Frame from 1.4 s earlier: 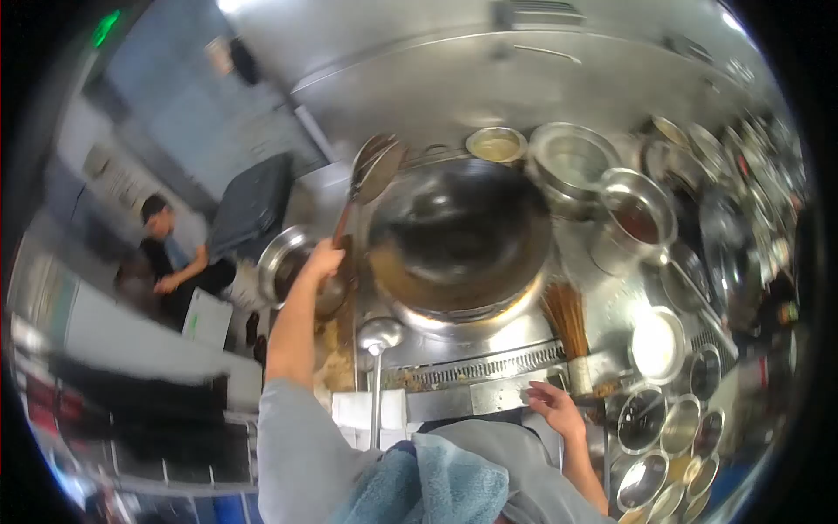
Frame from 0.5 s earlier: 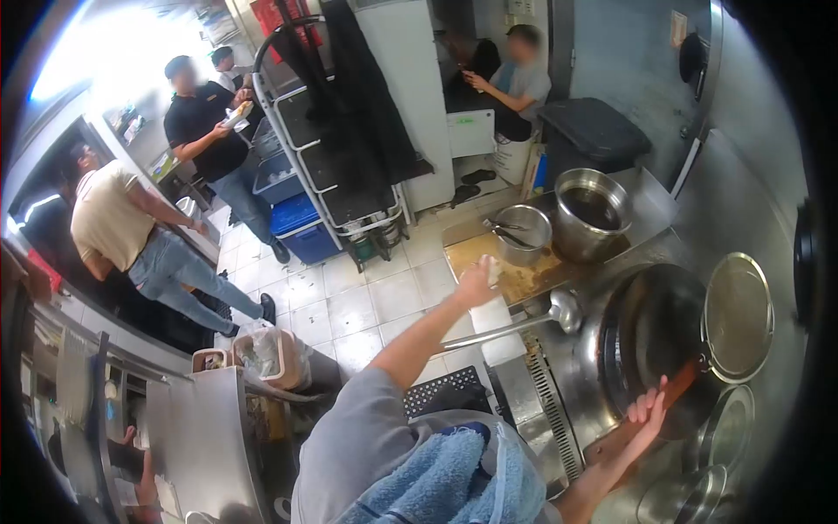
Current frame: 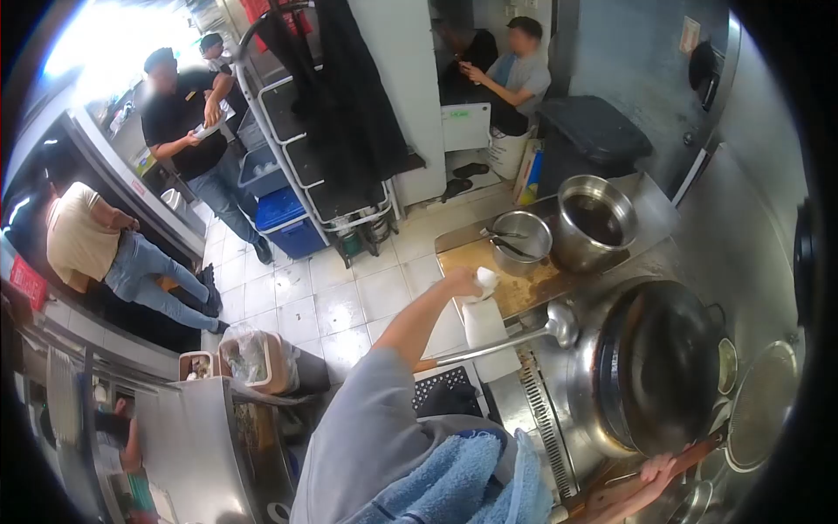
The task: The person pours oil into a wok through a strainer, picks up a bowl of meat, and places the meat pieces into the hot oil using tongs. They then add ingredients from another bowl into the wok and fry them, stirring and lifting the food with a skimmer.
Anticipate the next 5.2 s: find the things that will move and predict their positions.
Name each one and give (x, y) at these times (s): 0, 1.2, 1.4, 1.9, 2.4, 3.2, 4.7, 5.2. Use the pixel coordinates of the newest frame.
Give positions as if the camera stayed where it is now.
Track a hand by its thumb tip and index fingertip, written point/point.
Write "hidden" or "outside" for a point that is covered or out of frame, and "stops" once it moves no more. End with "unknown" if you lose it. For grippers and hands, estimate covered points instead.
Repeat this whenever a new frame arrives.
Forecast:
mesh strainer with wooden handle: (749, 417) (738, 356) (726, 371) (720, 380) (713, 392) (702, 383) (696, 397) (691, 406)
steel oil pot: (594, 223) (594, 223) (594, 223) (594, 223) (594, 216) (611, 217) (679, 272) (689, 291)
crumpled white cloth: (483, 280) (448, 338) (471, 305) (564, 175) (569, 192) (588, 184) (710, 230) (729, 275)
left hand: (480, 295)/(475, 277) (449, 313)/(474, 315) (474, 290)/(486, 293) (571, 171)/(564, 184) (570, 200)/(566, 202) (590, 187)/(586, 186) (701, 230)/(698, 212) (714, 263)/(715, 252)
right hand: (674, 464)/(679, 458) (656, 431)/(666, 420) (654, 447)/(667, 432) (644, 458)/(649, 450) (632, 466)/(632, 465) (637, 457)/(650, 444) (638, 478)/(658, 439) (636, 482)/(654, 445)

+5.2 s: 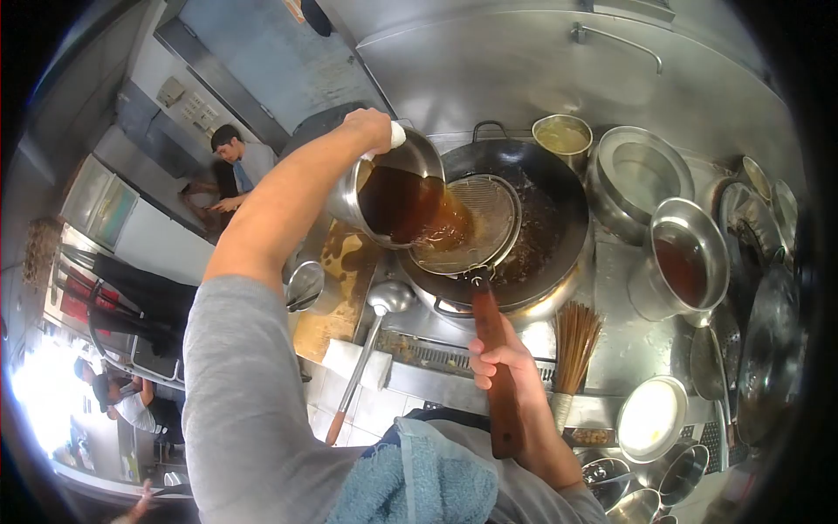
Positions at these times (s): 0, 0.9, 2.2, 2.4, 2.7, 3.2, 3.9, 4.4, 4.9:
mesh strainer with wooden handle: (471, 246) (471, 250) (478, 243) (498, 223) (500, 202) (366, 183) (315, 210) stops
steel oil pot: (390, 187) (413, 199) (371, 184) (353, 193) (342, 217) (345, 224) stops
crumpled white cloth: (392, 135) hidden (331, 147) (304, 195) (305, 234) (280, 288) (304, 352) (312, 342) (311, 342)
left hand: (376, 149)/(376, 138) (426, 152)/(425, 143) (331, 160)/(327, 151) (309, 202)/(303, 200) (307, 230)/(310, 233) (277, 284)/(286, 278) (306, 348)/(309, 339) (323, 335)/(313, 328) (340, 359)/(337, 349)
right hand: (490, 358)/(484, 309) (494, 353)/(486, 308) (486, 360)/(484, 305) (493, 348)/(496, 298) (474, 317)/(481, 272) (334, 276)/(338, 236) (313, 334)/(324, 319) (516, 425)/(510, 429) (564, 401)/(556, 397)

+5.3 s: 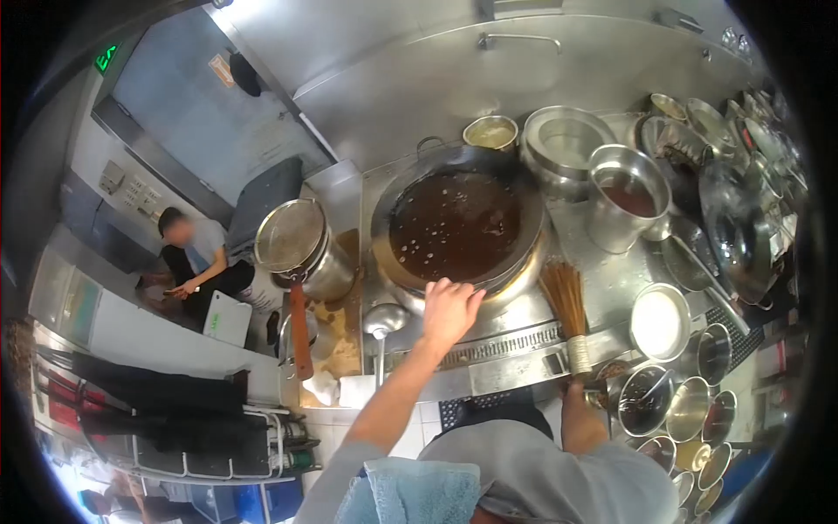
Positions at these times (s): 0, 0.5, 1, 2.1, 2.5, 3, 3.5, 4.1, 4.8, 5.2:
mesh strainer with wooden handle: (292, 255) (292, 255) (292, 255) (292, 255) (292, 255) (288, 259) (255, 239) (284, 263) (277, 259) (256, 240)
all-metal skimmer: hidden hidden hidden hidden hidden (274, 288) (280, 234) (309, 187) (338, 145) (269, 248)
left hand: (482, 294)/(468, 301) (464, 299)/(451, 307) (470, 297)/(458, 303) (454, 306)/(444, 290) (309, 363)/(289, 353) (248, 340)/(259, 336) (238, 358)/(242, 344) (276, 354)/(280, 348) (286, 354)/(289, 345) (255, 343)/(263, 338)
right hand: (576, 371)/(567, 372) (565, 431)/(563, 439) (550, 408)/(552, 407) (520, 412)/(522, 401) (362, 377)/(356, 366) (286, 342)/(287, 344) (342, 313)/(338, 308) (397, 187)/(399, 185) (404, 171)/(401, 171) (323, 325)/(321, 317)

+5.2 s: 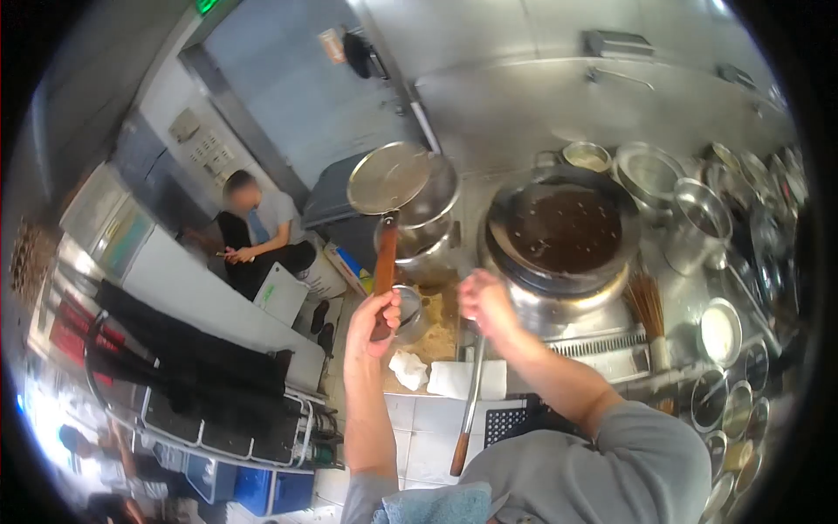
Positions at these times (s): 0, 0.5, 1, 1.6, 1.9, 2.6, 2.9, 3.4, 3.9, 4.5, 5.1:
mesh strainer with wooden handle: (390, 196) (409, 235) (415, 236) (415, 236) (415, 236) (415, 236) (415, 236) hidden hidden hidden hidden
left hand: (388, 294)/(396, 291) (369, 308)/(379, 310) (383, 315)/(413, 305) (458, 344)/(473, 324) (607, 294)/(607, 281) (597, 281)/(583, 285) (599, 281)/(588, 284) (637, 405)/(635, 398) (579, 484)/(578, 478) (567, 490)/(568, 484) (565, 497)/(565, 490)
right hand: (470, 286)/(472, 277) (446, 389)/(449, 389) unknown

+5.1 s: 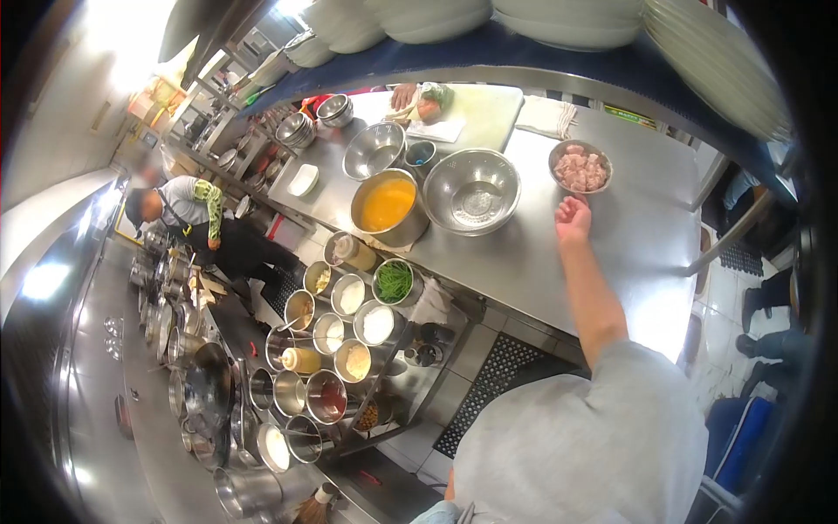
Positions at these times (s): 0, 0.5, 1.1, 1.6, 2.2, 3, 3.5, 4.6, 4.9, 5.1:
small steel bowl of meat: (580, 169) (580, 226) (579, 232) (579, 232) (579, 232) (571, 236) (470, 351) outside outside outside
left hand: (461, 444)/(461, 444) (456, 443)/(456, 443) (462, 430)/(464, 431) (468, 415)/(468, 414) (501, 348)/(503, 347) (542, 257)/(544, 256) (458, 382)/(460, 374) outside outside outside
right hand: (568, 198)/(575, 194) (595, 266)/(598, 257) (591, 284)/(591, 274) (595, 277)/(601, 260) (622, 275)/(623, 262) (618, 277)/(615, 269) (591, 269)/(585, 261) outside outside outside

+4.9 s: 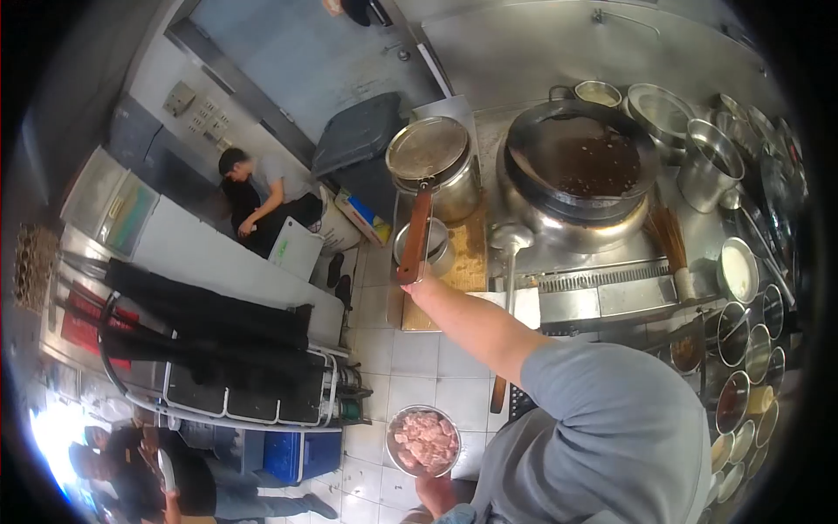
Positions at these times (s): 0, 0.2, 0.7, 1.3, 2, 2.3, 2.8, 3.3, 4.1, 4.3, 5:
small steel bowl of meat: (423, 441) (430, 423) (489, 355) (568, 357) (593, 330) (580, 304) (594, 297) (600, 295) (597, 273) (591, 293) (559, 294)
metal tongs: hidden (419, 272) (603, 282) (649, 292) (658, 306) (642, 293) (630, 271) (632, 267) (629, 148) (587, 160) (611, 144)
piece of raw meat: hidden hidden hidden hidden hidden hidden (603, 267) (606, 262) (594, 155) (570, 168) hidden
left hand: (426, 469)/(422, 457) (436, 454)/(434, 442) (462, 392)/(470, 369) (547, 392)/(552, 365) (575, 363)/(575, 347) (559, 332)/(562, 327) (572, 323)/(571, 322) (578, 322)/(581, 316) (579, 303)/(581, 298) (581, 325)/(581, 317) (544, 333)/(545, 320)
right hand: (412, 257)/(405, 258) (420, 256)/(417, 260) (595, 291)/(596, 298) (649, 325)/(655, 307) (679, 327)/(680, 306) (667, 307)/(663, 285) (659, 287)/(654, 266) (660, 284)/(655, 263) (656, 154)/(646, 142) (608, 158)/(601, 152) (647, 146)/(630, 130)

